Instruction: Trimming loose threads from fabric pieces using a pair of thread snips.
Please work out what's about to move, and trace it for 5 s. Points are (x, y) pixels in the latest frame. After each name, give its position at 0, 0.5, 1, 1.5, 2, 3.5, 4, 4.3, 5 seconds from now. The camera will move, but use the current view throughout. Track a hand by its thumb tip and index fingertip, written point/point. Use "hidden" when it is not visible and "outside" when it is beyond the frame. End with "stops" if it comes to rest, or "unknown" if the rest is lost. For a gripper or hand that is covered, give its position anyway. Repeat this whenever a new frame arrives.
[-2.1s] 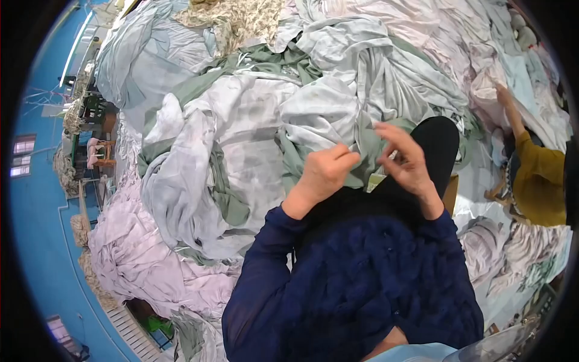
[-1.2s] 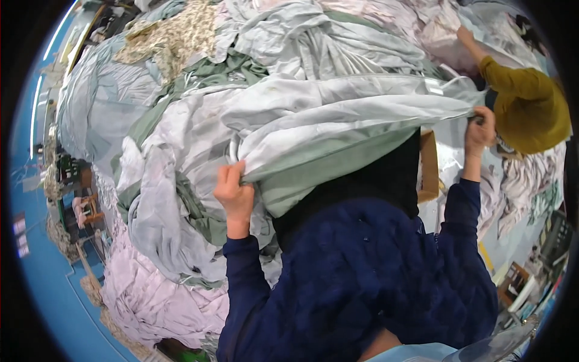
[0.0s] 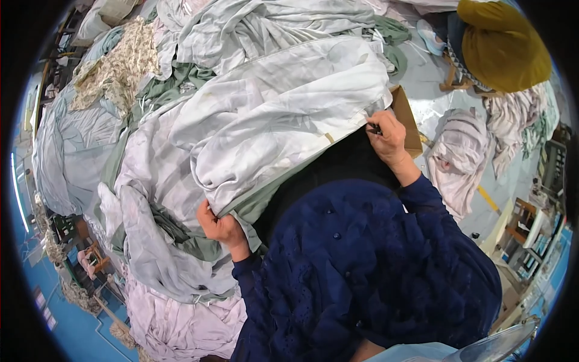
grey-white and green fabric cover: (285, 113) (285, 116) (286, 122) (291, 118) (264, 128) (276, 115) (304, 106) (301, 105) (276, 103)
black thread snips: (376, 129) (413, 112) (434, 101) (433, 95) hidden hidden (413, 46) (411, 50) (251, 103)
left hand: (218, 206)/(209, 198) (206, 203)/(196, 201) (220, 203)/(214, 198) (218, 189)/(207, 181) (217, 185)/(205, 180) (152, 193)/(155, 182) (194, 125)/(194, 132) (185, 124)/(186, 130) (220, 134)/(218, 133)
right hand: (373, 124)/(372, 118) (406, 104)/(408, 103) (427, 92)/(429, 92) (432, 91)/(434, 85) (262, 178)/(237, 156) (507, 106)/(503, 98) (401, 48)/(410, 57) (400, 50)/(409, 61) (243, 117)/(236, 107)

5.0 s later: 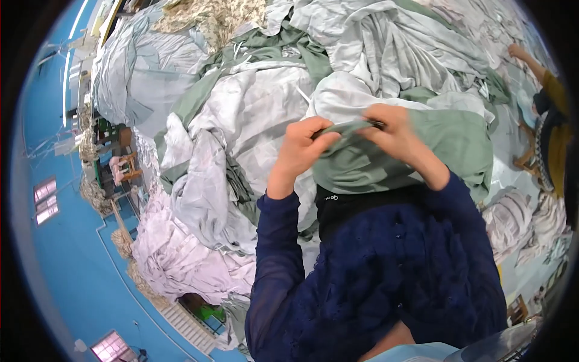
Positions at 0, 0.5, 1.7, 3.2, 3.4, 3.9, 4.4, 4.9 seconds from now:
black thread snips: (376, 124) hidden (464, 179) (399, 180) stops
left hand: (334, 136)/(332, 134) (289, 101)/(282, 95) (378, 177)/(383, 179) (386, 170)/(390, 172) stops
right hand: (364, 132)/(362, 121) (478, 201)/(482, 198) (462, 178)/(461, 168) (404, 187)/(404, 174) stops

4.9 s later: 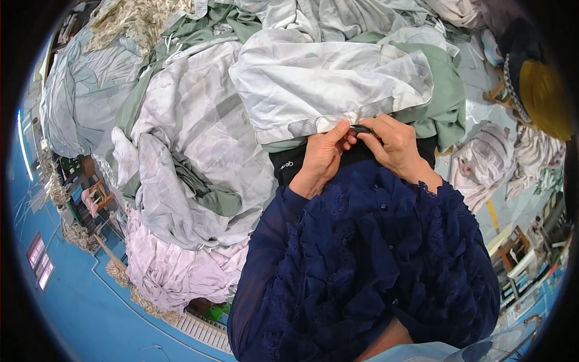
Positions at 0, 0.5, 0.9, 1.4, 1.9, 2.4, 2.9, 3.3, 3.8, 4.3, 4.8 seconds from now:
grey-white and green fabric cover: (348, 88) (349, 88) (348, 83) (350, 79) (349, 75) (332, 74) (339, 81) (341, 81) (336, 81) stops
black thread snips: (360, 129) (371, 121) (387, 117) (395, 97) (397, 90) (362, 107) (445, 87) (445, 77) (395, 110) (361, 120) (358, 116)
left hand: (343, 121)/(350, 124) (344, 121)/(351, 125) (351, 136)/(350, 134) (324, 105)/(320, 108) (326, 100)/(323, 111) (338, 102)/(336, 103) (266, 127)/(262, 115) (257, 141)/(257, 124) (230, 135)/(225, 123) (298, 119)/(292, 117) (302, 138)/(299, 139)
right hand: (365, 134)/(365, 123) (371, 128)/(373, 115) (391, 117)/(384, 104) (388, 100)/(393, 102) (382, 90)/(388, 95) (352, 112)/(346, 91) (428, 79)/(428, 74) (432, 72)/(430, 67) (393, 113)/(389, 103) (358, 119)/(353, 109) (350, 119)/(346, 107)

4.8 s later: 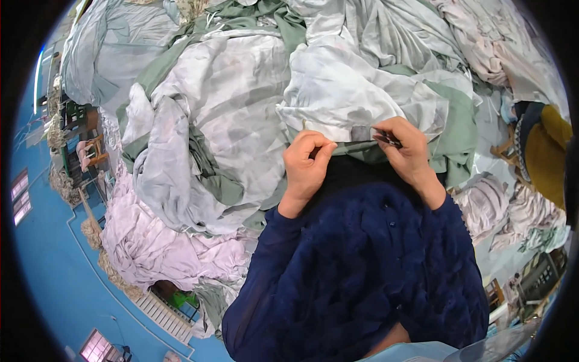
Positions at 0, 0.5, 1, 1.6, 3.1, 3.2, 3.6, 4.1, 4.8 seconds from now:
black thread snips: (387, 138) (352, 136) (350, 134) (348, 131) (373, 118) (370, 122) (365, 132) (377, 129) (452, 147)
left hand: (330, 145)/(328, 145) (340, 149)/(337, 149) (340, 149)/(335, 149) (341, 150)/(337, 150) (312, 140)/(312, 143) (319, 138)/(320, 142) (331, 133)/(334, 136) (337, 134)/(339, 137) (333, 142)/(333, 142)
right hand: (379, 139)/(380, 127) (355, 141)/(355, 126) (353, 141)/(352, 125) (352, 137)/(351, 126) (355, 121)/(350, 95) (353, 132)/(345, 99) (351, 149)/(347, 138) (362, 130)/(355, 117) (437, 145)/(439, 148)

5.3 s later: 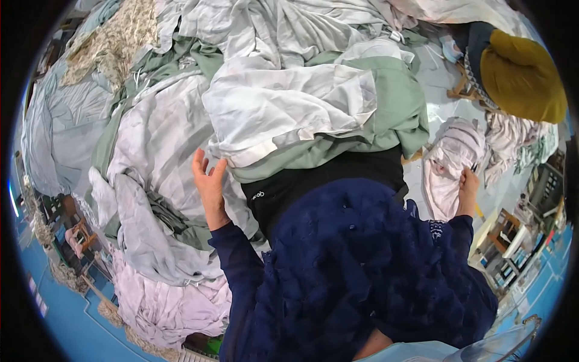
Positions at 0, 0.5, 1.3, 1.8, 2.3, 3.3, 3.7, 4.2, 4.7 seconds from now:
grey-white and green fabric cover: (312, 109) (310, 107) (302, 111) (298, 109) (304, 113) (309, 110) (307, 107) (306, 107) (305, 114)
black thread snips: (473, 169) (449, 158) (390, 137) (392, 97) (380, 115) (375, 136) (322, 136) (346, 112) (445, 118)
left hand: (221, 160)/(198, 151) (217, 159)/(210, 149) (196, 174)/(185, 164) (174, 183)/(174, 178) unknown
right hand: (466, 166)/(465, 170) (445, 161)/(443, 167) (379, 133)/(380, 111) (382, 102)/(376, 96) (377, 121)/(371, 114) (372, 141)/(366, 128) (320, 140)/(315, 127) (330, 120)/(335, 122) (431, 118)/(429, 118)

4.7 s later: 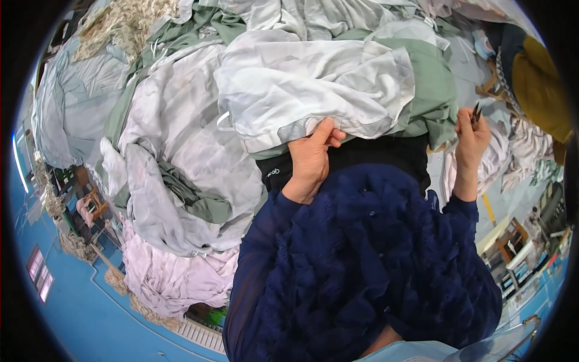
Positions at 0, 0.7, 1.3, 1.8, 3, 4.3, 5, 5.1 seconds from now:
grey-white and green fabric cover: (330, 91) (339, 91) (341, 86) (339, 87) (341, 88) stops
black thread snips: (476, 115) (428, 118) (397, 107) (395, 108) (399, 119) hidden (461, 159) (475, 158)
left hand: (329, 118)/(328, 116) (370, 117)/(372, 121) (368, 116)/(366, 106) (361, 112)/(358, 102) (369, 114)/(369, 106) (357, 112)/(353, 111) (371, 121)/(368, 115) (372, 122)/(369, 117)
right hand: (462, 112)/(460, 113) (420, 114)/(421, 94) (388, 117)/(383, 105) (386, 110)/(391, 110) (396, 119)/(395, 115) (419, 124)/(424, 125) (459, 157)/(463, 150) (466, 151)/(470, 143)

